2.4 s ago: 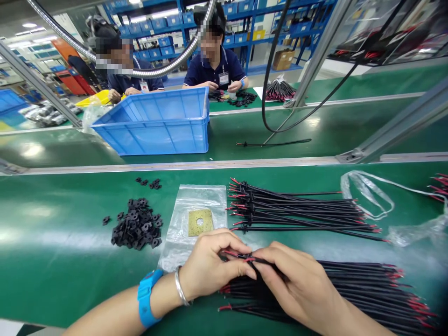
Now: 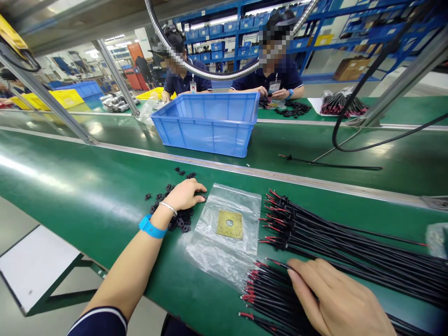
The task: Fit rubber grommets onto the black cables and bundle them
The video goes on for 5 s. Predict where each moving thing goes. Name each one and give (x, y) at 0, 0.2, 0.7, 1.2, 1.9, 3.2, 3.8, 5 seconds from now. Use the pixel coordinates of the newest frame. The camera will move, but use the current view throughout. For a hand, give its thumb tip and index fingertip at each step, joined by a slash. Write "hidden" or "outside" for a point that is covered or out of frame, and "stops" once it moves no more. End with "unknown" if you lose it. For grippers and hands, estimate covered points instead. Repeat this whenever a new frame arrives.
black cable with red wire ends: (354, 297) (357, 298) (363, 296) (372, 302) (389, 308) (356, 309) (362, 308) (364, 270)
black rubber grommet: (202, 194) (201, 193) (243, 224) (254, 239) (272, 249) (283, 279) (282, 272) (283, 240)
left hand: (203, 198)/(206, 193) (205, 197)/(205, 196) (242, 225)/(244, 227) (255, 234)/(249, 236) (277, 258)/(261, 247) (297, 295)/(294, 277) (272, 271)/(279, 260) (260, 248)/(272, 238)
right hand: (296, 273)/(288, 268) (296, 273)/(287, 265) (298, 271)/(285, 260) (301, 273)/(289, 264) (304, 269)/(295, 257) (297, 283)/(287, 287) (295, 280)/(284, 273) (302, 246)/(294, 243)

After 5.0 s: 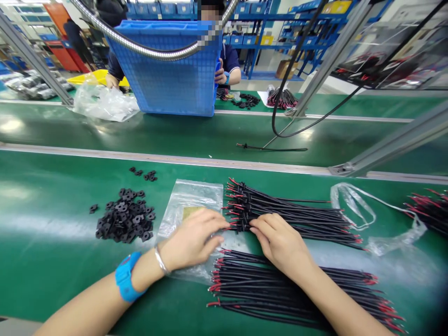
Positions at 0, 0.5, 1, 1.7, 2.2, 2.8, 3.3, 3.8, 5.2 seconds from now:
black cable with red wire ends: hidden hidden hidden (298, 255) (298, 255) (291, 253) (296, 259) (291, 251) (287, 257)
left hand: (222, 238)/(232, 226) (242, 225)/(240, 225) (242, 221)/(237, 219) (165, 195)/(163, 191) (170, 198)/(170, 195) (171, 201)/(171, 197) (146, 196)/(144, 197) (144, 197)/(148, 196) (174, 201)/(177, 191)
right hand: (256, 226)/(250, 225) (259, 225)/(251, 224) (252, 222)/(249, 224) (269, 250)/(263, 252) (269, 256)/(261, 250) (270, 252)/(264, 252) (267, 250)/(271, 259) (260, 246)/(264, 251) (255, 249)/(258, 254)

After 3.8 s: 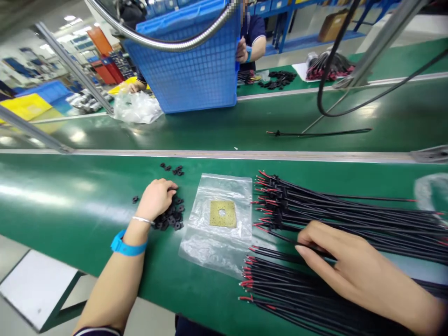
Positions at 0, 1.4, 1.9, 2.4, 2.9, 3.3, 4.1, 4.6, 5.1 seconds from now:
black cable with red wire ends: (343, 258) (337, 264) (345, 261) (341, 264) (347, 266) (340, 270) stops
black rubber grommet: hidden (197, 188) (233, 212) (238, 221) (248, 234) (262, 254) (270, 257) stops
left hand: (172, 190)/(176, 189) (200, 195)/(202, 185) (228, 215)/(229, 215) (237, 216)/(229, 223) (251, 246)/(236, 234) (271, 273)/(263, 247) (263, 265)/(267, 232) (259, 262)/(260, 229) (258, 262)/(257, 233)
right hand: (299, 247)/(303, 253) (292, 250)/(296, 255) (295, 246)/(291, 248) (291, 249)/(282, 245) (292, 253)/(282, 250) (286, 265)/(275, 262) (286, 262)/(275, 263) (283, 261)/(274, 264) (281, 260)/(273, 262)

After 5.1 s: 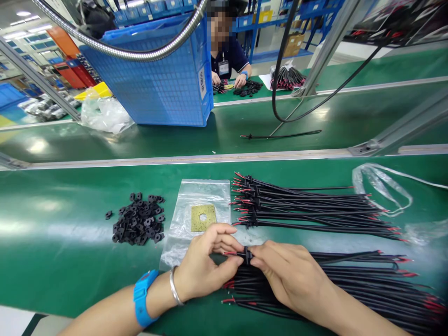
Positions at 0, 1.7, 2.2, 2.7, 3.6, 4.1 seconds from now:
left hand: (238, 262)/(235, 234) (205, 227)/(204, 222) (211, 228)/(214, 226) (212, 230)/(216, 228) (216, 234)/(220, 233) (215, 234)/(220, 233)
right hand: (258, 257)/(252, 260) (275, 250)/(271, 245) (283, 251)/(271, 248) (276, 256)/(266, 249) (270, 283)/(268, 287) (278, 309)/(268, 309)

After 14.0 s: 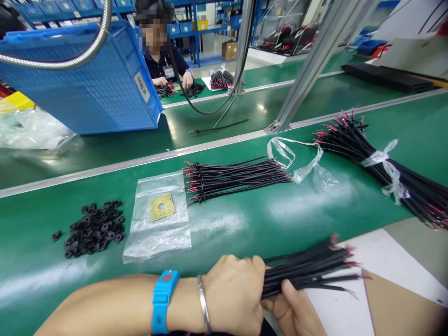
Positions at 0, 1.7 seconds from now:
bunch of black cables without grommets: (270, 280) (283, 203)
left hand: (253, 297)/(258, 271) (231, 187)/(230, 167)
right hand: (279, 273)/(258, 267) (285, 225)/(276, 213)

